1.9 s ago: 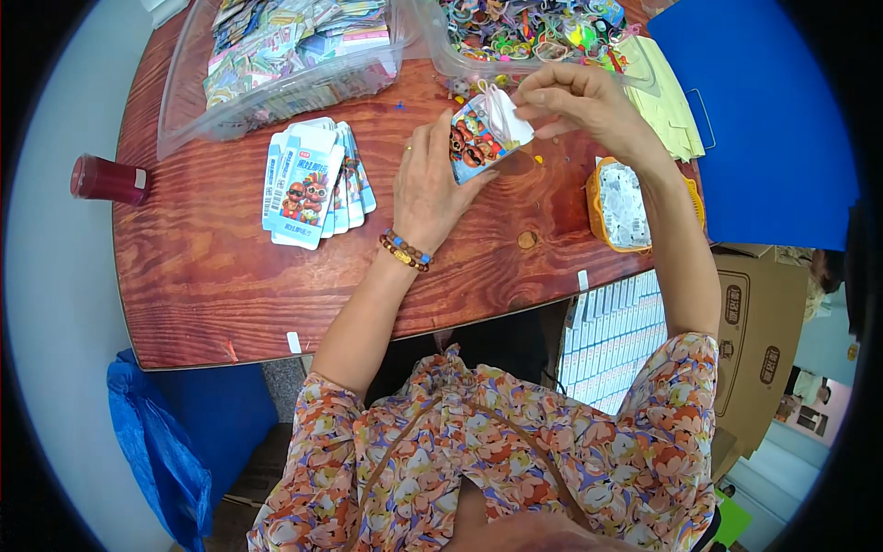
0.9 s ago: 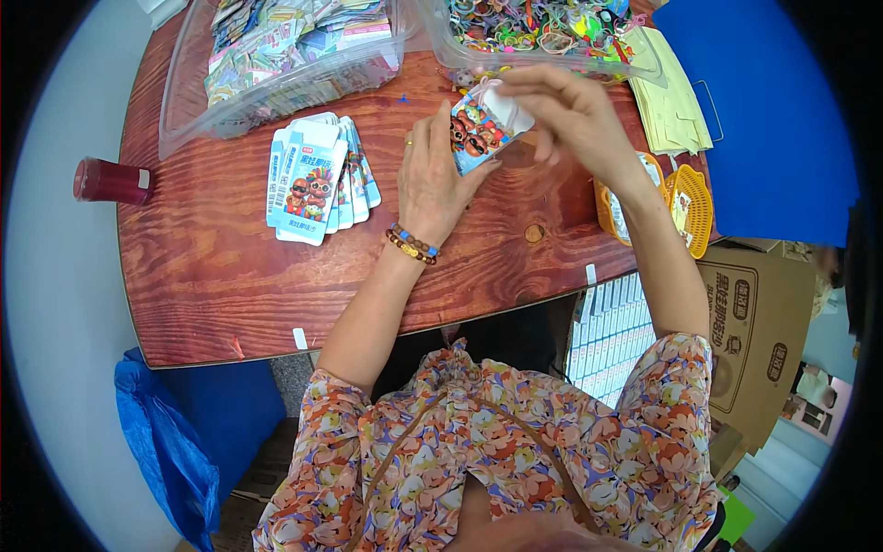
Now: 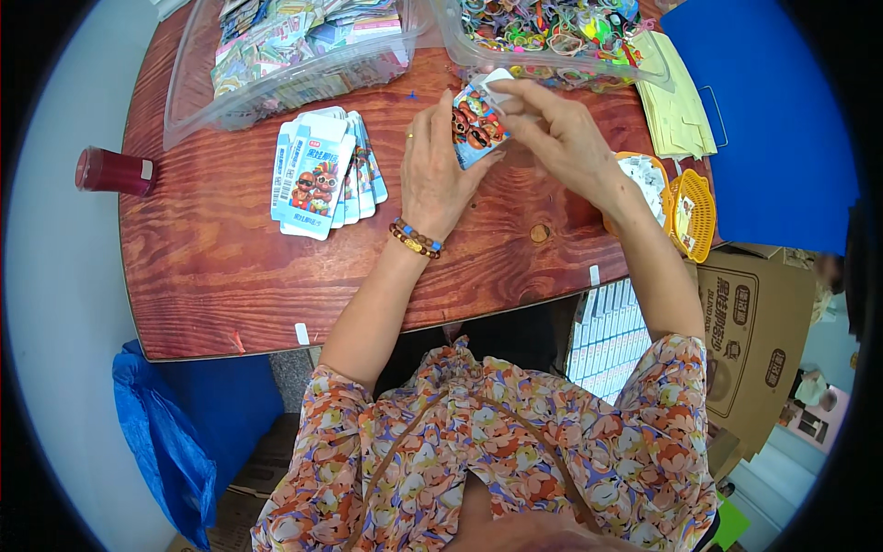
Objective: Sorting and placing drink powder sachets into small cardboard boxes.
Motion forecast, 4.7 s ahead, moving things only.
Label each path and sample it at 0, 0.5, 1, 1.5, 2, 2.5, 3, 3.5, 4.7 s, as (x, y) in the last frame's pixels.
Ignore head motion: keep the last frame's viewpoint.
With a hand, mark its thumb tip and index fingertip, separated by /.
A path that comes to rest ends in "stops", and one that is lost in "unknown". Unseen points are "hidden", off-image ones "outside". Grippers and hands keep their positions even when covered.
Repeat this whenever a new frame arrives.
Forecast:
small blue cartoon-printed cardboard box: (479, 121) (499, 128) (499, 148) (553, 200) (565, 211) (563, 211) (579, 208) (566, 202) (565, 214)
left hand: (491, 156)/(447, 92) (498, 163)/(462, 100) (506, 183)/(485, 123) (549, 235)/(540, 169) (555, 245)/(549, 184) (555, 246)/(548, 182) (563, 240)/(562, 179) (559, 235)/(552, 175) (558, 247)/(549, 190)
right hand: (503, 118)/(488, 79) (517, 136)/(499, 87) (623, 191)/(631, 185) (644, 180)/(634, 184) (624, 184)/(630, 170) (620, 183)/(624, 178) (626, 200)/(621, 183) (633, 205)/(625, 182) (658, 199)/(654, 199)

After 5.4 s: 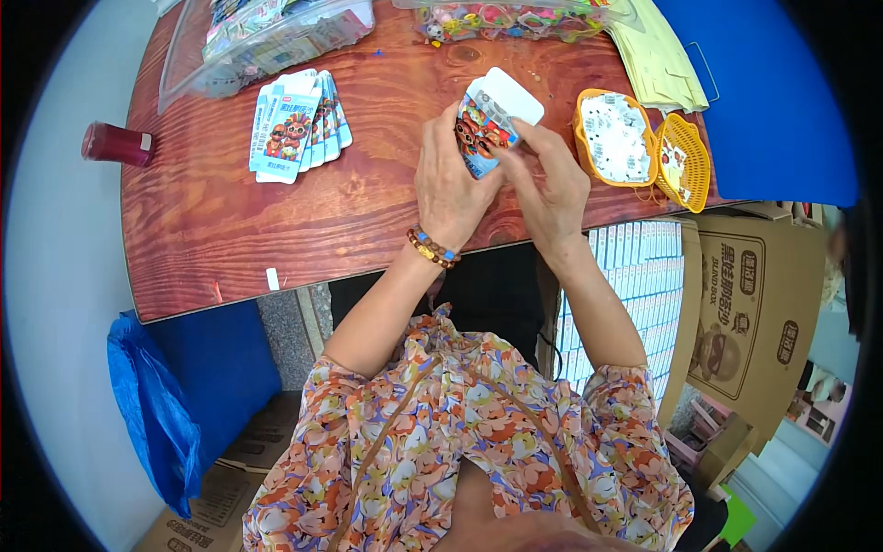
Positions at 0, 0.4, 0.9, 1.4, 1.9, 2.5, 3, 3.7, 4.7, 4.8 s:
small blue cartoon-printed cardboard box: (490, 124) (484, 154) (479, 179) (482, 198) (479, 208) (491, 213) (509, 227) (521, 232) (652, 236) (650, 241)
left hand: (508, 160)/(462, 104) (470, 172)/(449, 119) (465, 188)/(458, 144) (470, 206)/(451, 151) (473, 216)/(454, 153) (481, 214)/(482, 162) (498, 230)/(512, 177) (501, 235)/(511, 192) (375, 193)/(359, 147) (320, 143)/(272, 114)
right hand: (502, 155)/(516, 127) (516, 150)/(508, 129) (509, 156)/(497, 139) (505, 165)/(486, 154) (502, 172)/(490, 162) (519, 201)/(509, 168) (547, 201)/(531, 188) (539, 229)/(534, 201) (642, 241)/(642, 239) (644, 246)/(649, 237)

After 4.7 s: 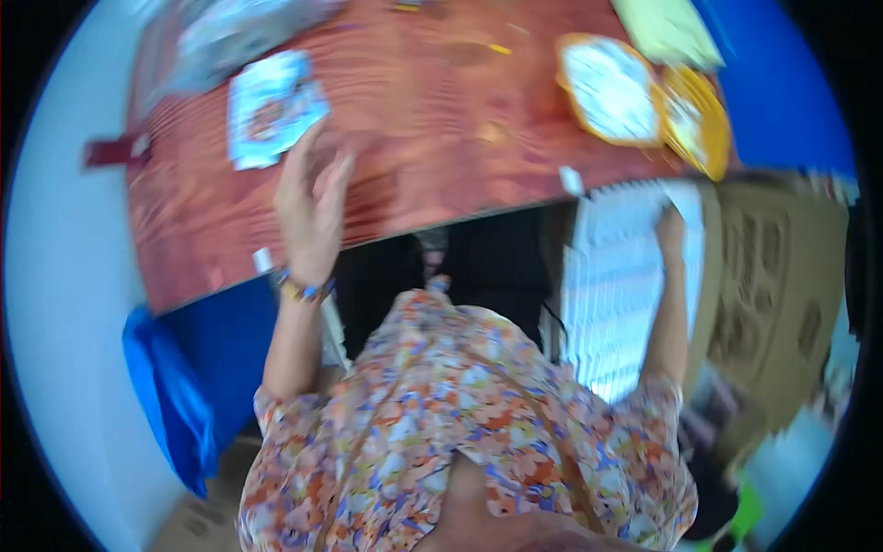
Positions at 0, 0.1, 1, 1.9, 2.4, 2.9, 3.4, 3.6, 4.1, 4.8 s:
small blue cartoon-printed cardboard box: (265, 113) (271, 112) (354, 150) (373, 162) (392, 172) (398, 182) (404, 186) (414, 190) (408, 195) (421, 208)
left hand: (352, 168)/(333, 125) (299, 125)/(250, 104) (383, 191)/(310, 131) (362, 170)/(325, 128) (385, 179)/(356, 131) (394, 181)/(354, 131) (404, 186)/(379, 127) (409, 190)/(388, 132) (409, 192)/(391, 139) (419, 195)/(408, 152)
right hand: (660, 210)/(660, 208) (662, 214)/(667, 205) (376, 126)/(353, 89) (398, 136)/(386, 123) (390, 104)/(383, 102) (405, 133)/(387, 131) (418, 145)/(395, 126) (431, 138)/(411, 133) (437, 155)/(411, 138) (449, 172)/(425, 151)

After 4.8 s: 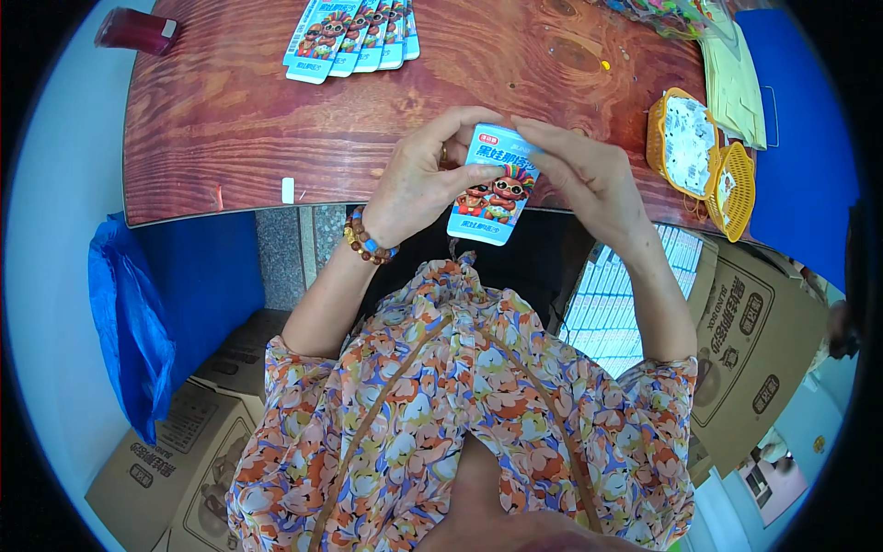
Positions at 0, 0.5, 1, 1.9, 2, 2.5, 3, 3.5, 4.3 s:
small blue cartoon-printed cardboard box: (495, 182) (502, 171) outside outside outside outside (475, 26) (500, 18) (532, 16)
pale blue sachet with serrated edges: hidden hidden hidden outside outside outside (509, 8) hidden hidden
left hand: (501, 169)/(500, 121) (495, 144)/(491, 102) (379, 5)/outside (364, 12)/outside (366, 15)/outside (416, 25)/outside (473, 67)/outside (496, 58)/outside (534, 55)/outside
right hand: (539, 158)/(521, 127) (548, 130)/(535, 107) outside outside outside outside outside outside outside

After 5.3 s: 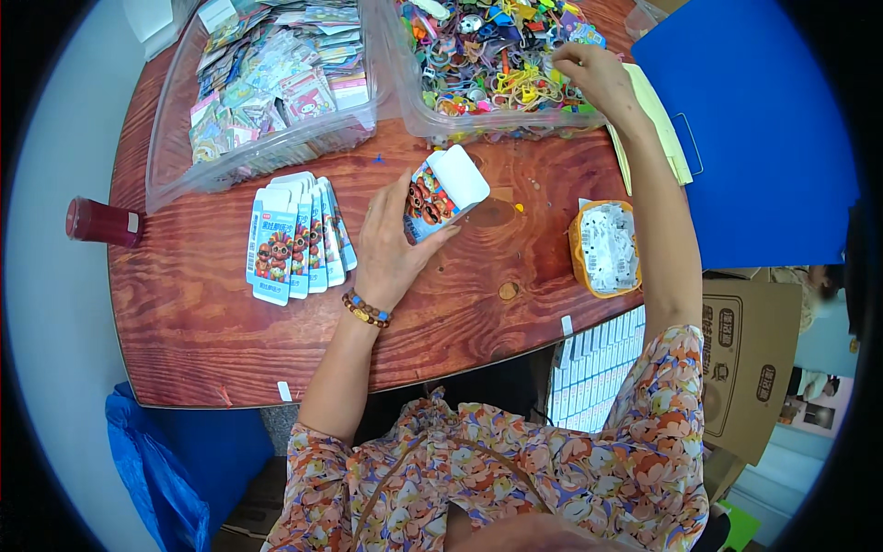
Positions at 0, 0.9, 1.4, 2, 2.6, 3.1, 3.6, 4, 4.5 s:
small blue cartoon-printed cardboard box: (440, 195) (444, 192) (443, 193) (447, 189) (448, 192) (450, 195) (470, 206) (480, 218) (527, 277)
small yellow plastic toy: hidden hidden (578, 35) (468, 168) hidden hidden hidden hidden hidden
yellow hair tie with bow: (515, 86) (515, 86) (515, 86) (515, 86) (513, 83) (552, 49) (511, 166) hidden hidden
left hand: (452, 230)/(409, 170) (454, 230)/(410, 170) (453, 229)/(412, 169) (459, 227)/(412, 165) (457, 230)/(411, 172) (459, 231)/(416, 172) (473, 243)/(441, 184) (481, 257)/(451, 196) (525, 312)/(507, 248)
right hand: (559, 68)/(555, 61) (549, 76)/(550, 76) (585, 34)/(571, 36) (480, 175)/(465, 150) (519, 75)/(518, 68) (550, 50)/(551, 52) (529, 140)/(519, 157) (597, 181)/(586, 175) (582, 233)/(592, 228)

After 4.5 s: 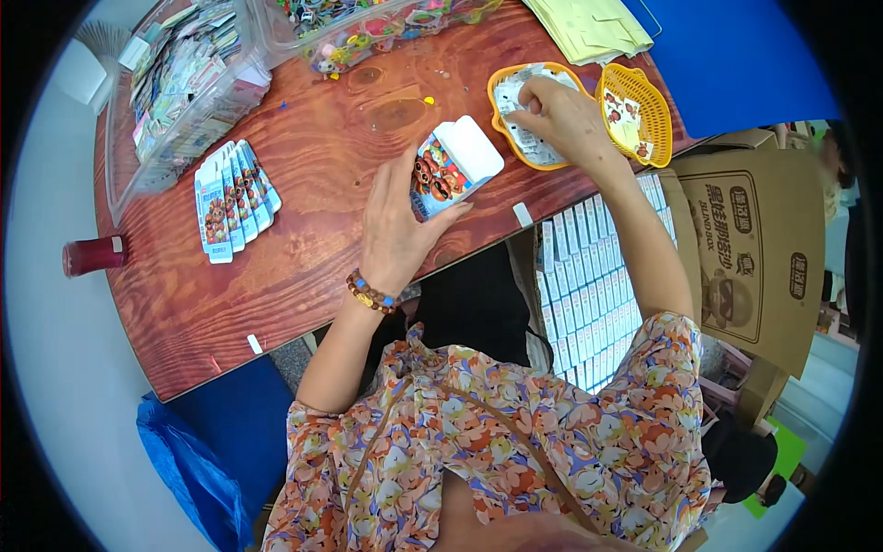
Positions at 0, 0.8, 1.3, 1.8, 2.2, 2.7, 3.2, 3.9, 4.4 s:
small blue cartoon-printed cardboard box: (451, 168) (470, 165) (463, 168) (480, 167) (464, 166) (455, 168) (450, 168) (390, 153) (391, 199)
small white packet: (515, 110) (496, 146) hidden hidden hidden hidden hidden hidden hidden
small white packet: hidden hidden (529, 132) (496, 136) hidden hidden hidden hidden hidden
small cartoon sticker: hidden hidden hidden hidden hidden (618, 100) (464, 150) (386, 140) (373, 173)
left hand: (463, 208)/(416, 143) (468, 205)/(431, 141) (464, 206)/(425, 144) (482, 204)/(448, 139) (474, 201)/(434, 138) (466, 204)/(425, 142) (465, 204)/(415, 142) (414, 185)/(352, 146) (379, 214)/(355, 174)
right hand: (517, 111)/(532, 105) (512, 135)/(516, 133) (530, 132)/(537, 127) (508, 143)/(503, 123) (593, 93)/(585, 88) (622, 98)/(625, 100) (479, 150)/(480, 144) (409, 179)/(405, 148) (411, 187)/(394, 166)

